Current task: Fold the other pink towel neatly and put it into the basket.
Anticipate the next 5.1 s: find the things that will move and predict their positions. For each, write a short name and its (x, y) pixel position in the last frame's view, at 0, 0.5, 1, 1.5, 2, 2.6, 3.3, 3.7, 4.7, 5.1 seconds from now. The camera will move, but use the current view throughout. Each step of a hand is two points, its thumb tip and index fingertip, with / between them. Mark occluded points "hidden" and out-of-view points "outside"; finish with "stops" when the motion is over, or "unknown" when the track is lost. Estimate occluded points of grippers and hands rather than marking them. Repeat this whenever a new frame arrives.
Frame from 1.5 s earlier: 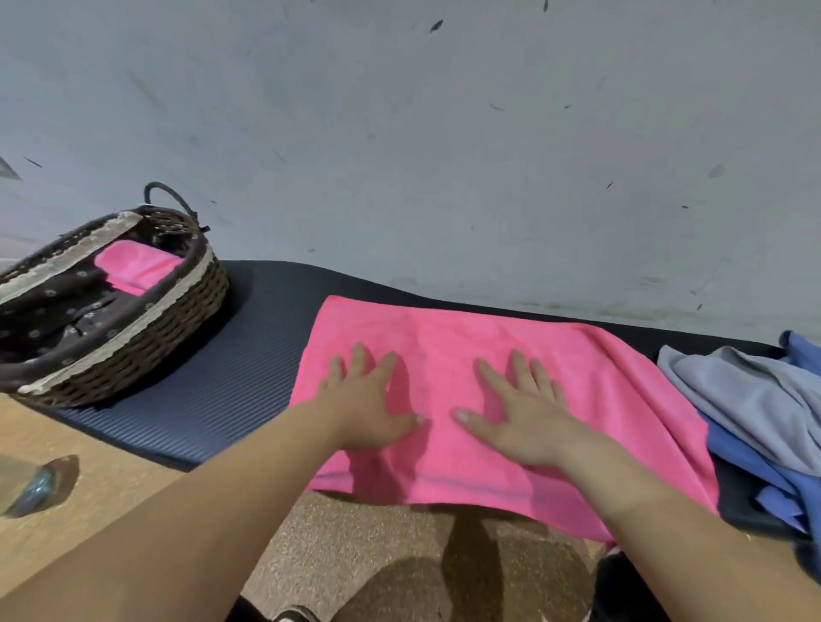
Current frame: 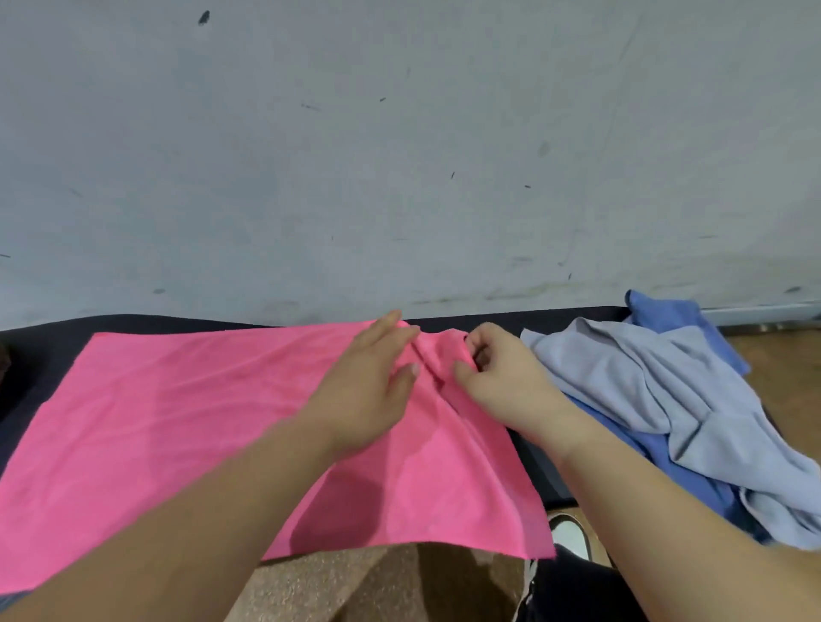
pink towel: (263, 430) (305, 405) (295, 409) (299, 415) (299, 415) (299, 445) (272, 436) (260, 435) (310, 442) (300, 423)
left hand: (412, 364)/(415, 321) (459, 311)/(463, 285) (454, 375)/(432, 336) (462, 396)/(442, 331) (505, 391)/(478, 312) (547, 546)/(535, 470) (519, 436)/(494, 459) (491, 468)/(461, 480) (572, 466)/(551, 517) (352, 485)/(302, 529)
right hand: (463, 367)/(469, 364) (516, 340)/(498, 328) (460, 408)/(455, 374) (467, 407)/(475, 359) (520, 358)/(507, 347) (511, 368)/(539, 407) (492, 331)/(515, 350) (466, 331)/(477, 327) (516, 255)/(519, 288) (416, 262)/(436, 273)

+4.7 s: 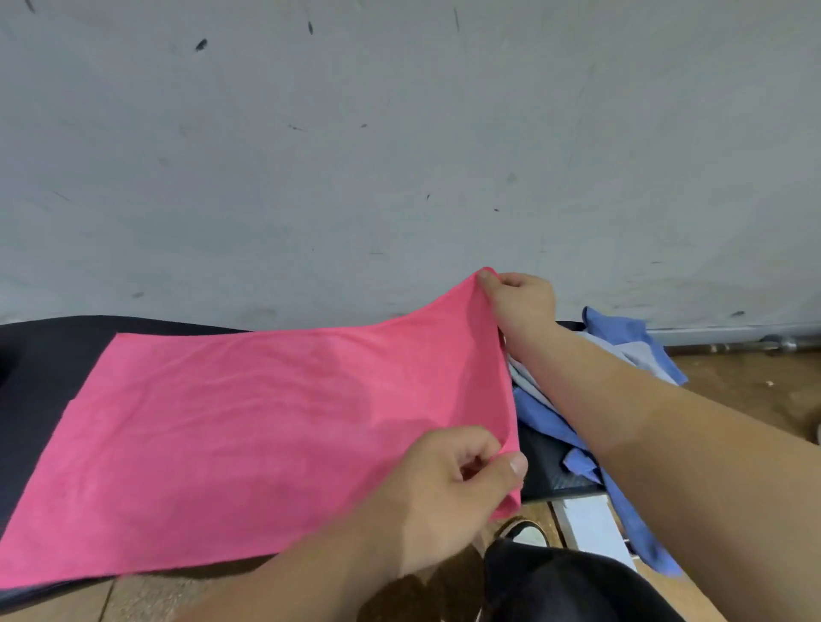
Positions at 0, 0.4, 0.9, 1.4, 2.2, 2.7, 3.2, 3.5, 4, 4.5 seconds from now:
pink towel: (282, 436) (274, 419) (229, 453) (237, 444) (275, 444) (271, 445) (266, 450) (265, 446) (265, 448) (295, 428)
left hand: (517, 455)/(496, 499) (320, 473)/(271, 513) (17, 518)/outside (20, 523)/outside (116, 521)/(88, 486) (104, 493)/(48, 522) (80, 513)/(57, 541) (64, 506)/(34, 538) (130, 502)/(134, 476) (200, 472)/(183, 417)
right hand: (481, 271)/(484, 301) (389, 273)/(406, 283) (173, 291)/(171, 308) (182, 349)/(180, 360) (228, 347)/(242, 339) (205, 321)/(204, 329) (185, 315)/(198, 319) (175, 327)/(193, 325) (201, 383)/(220, 345) (300, 428)/(369, 371)

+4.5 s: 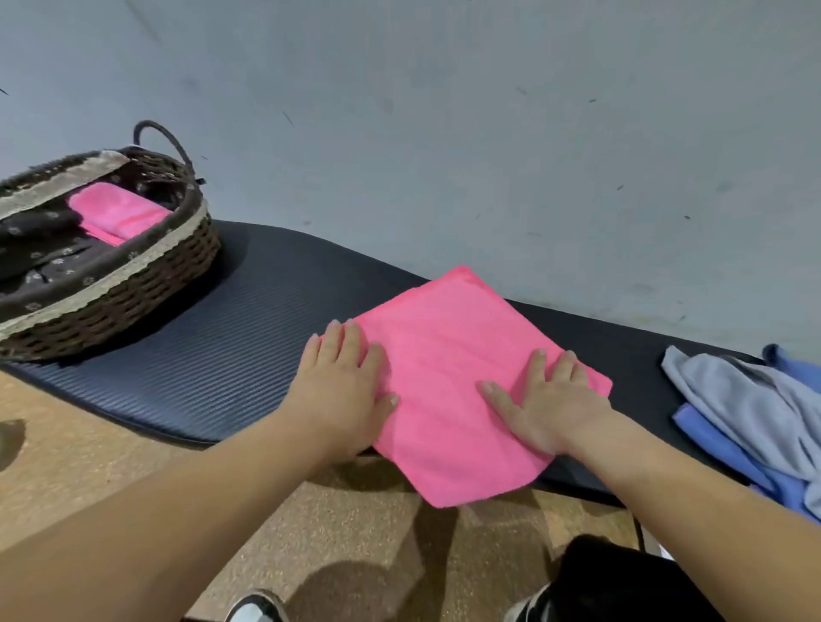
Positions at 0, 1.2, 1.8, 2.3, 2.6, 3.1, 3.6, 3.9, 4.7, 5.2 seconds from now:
pink towel: (462, 378) (498, 377) (501, 378) (505, 368) (510, 371) (520, 403) (514, 400) (505, 396) (498, 389) (491, 380)
left hand: (399, 390)/(377, 339) (473, 472)/(489, 386) (476, 502)/(483, 410) (445, 474)/(476, 425) (445, 438)/(454, 421) (428, 421)/(416, 440) (424, 330)/(420, 334) (428, 326)/(426, 322) (436, 343)/(428, 323) (442, 304)/(422, 310)
right hand: (483, 379)/(542, 346) (538, 420)/(551, 365) (543, 441)/(551, 388) (537, 425)/(550, 376) (531, 509)/(523, 424) (607, 459)/(629, 488) (607, 376)/(614, 399) (588, 361)/(592, 379) (525, 397)/(539, 347) (521, 392)/(530, 344)

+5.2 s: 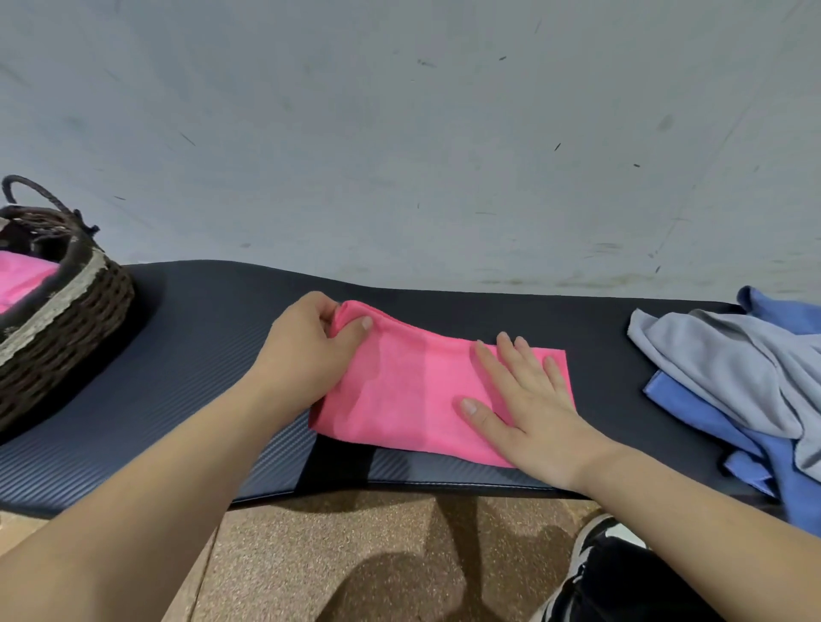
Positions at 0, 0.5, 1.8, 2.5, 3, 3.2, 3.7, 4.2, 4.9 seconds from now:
pink towel: (434, 391) (517, 414) (509, 404) (490, 400) (526, 404) (523, 408) (516, 413) (471, 382) outside
left hand: (365, 317)/(346, 327) (527, 334)/(505, 340) (494, 400)/(485, 352) (455, 378)/(445, 359) (539, 414)/(535, 370) (536, 426)/(526, 362) (534, 440)/(494, 403) (456, 398)/(448, 362) outside
right hand: (465, 400)/(476, 341) (551, 336)/(565, 382) (513, 435)/(518, 349) (522, 427)/(518, 344) (553, 376)/(531, 377) (541, 367)/(533, 363) (536, 382)/(532, 352) (503, 399)/(485, 360) (32, 299)/(86, 313)

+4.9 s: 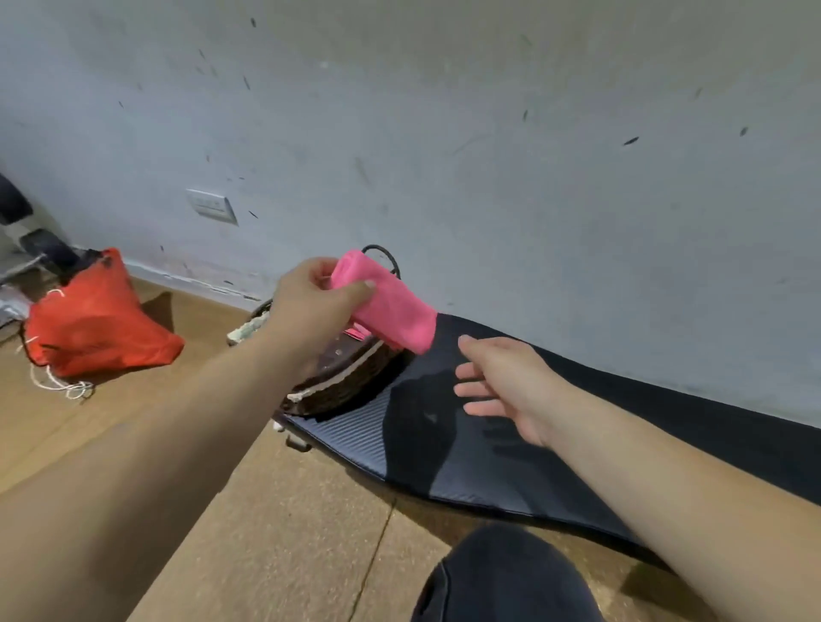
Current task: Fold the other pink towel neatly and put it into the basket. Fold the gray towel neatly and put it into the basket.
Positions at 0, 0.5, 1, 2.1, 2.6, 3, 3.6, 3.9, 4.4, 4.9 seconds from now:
pink towel: (387, 305) (338, 305) (348, 330) (338, 328) stops
gray towel: outside outside outside outside outside outside outside outside (794, 521) (746, 493)
left hand: (367, 287)/(358, 270) (309, 284)/(304, 277) (356, 334)/(347, 318) (741, 444)/(719, 415) outside outside outside (805, 456)/(798, 453) (607, 423)/(624, 428) (593, 376)/(591, 396)
right hand: (458, 339)/(460, 349) (388, 310)/(383, 319) (392, 309)/(389, 315) (746, 436)/(728, 451) outside outside outside outside outside outside

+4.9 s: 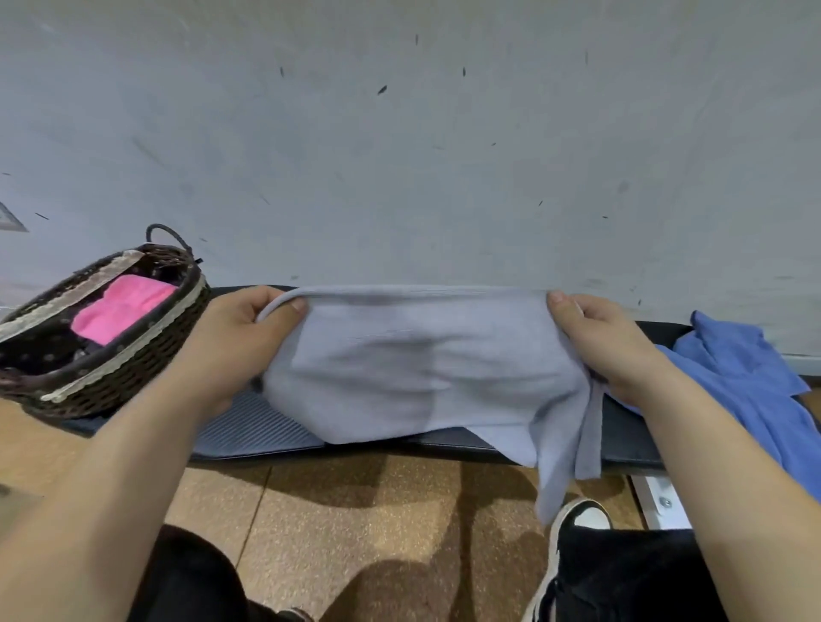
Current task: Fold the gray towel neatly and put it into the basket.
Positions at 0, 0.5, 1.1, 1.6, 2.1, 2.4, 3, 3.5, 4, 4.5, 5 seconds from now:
gray towel: (430, 369) (423, 372) (410, 386) (376, 389) (376, 384) (373, 369) (407, 350) (422, 358) (425, 360) (424, 334) (429, 330)
left hand: (301, 300)/(306, 319) (312, 306)/(300, 315) (380, 370)/(353, 337) (343, 371)/(319, 335) (427, 354)/(416, 315) (487, 345)/(492, 330) (531, 312)/(532, 316) (541, 334)/(538, 301) (559, 357)/(561, 322) (563, 326)/(564, 313) (563, 316)/(567, 294)
right hand: (547, 291)/(556, 339) (502, 294)/(529, 316) (409, 385)/(430, 346) (367, 378)/(392, 337) (494, 337)/(511, 344) (510, 373)/(527, 377) (550, 309)/(569, 318) (591, 353)/(594, 369) (570, 384)/(577, 382) (584, 371)/(593, 377) (588, 370)/(600, 375)

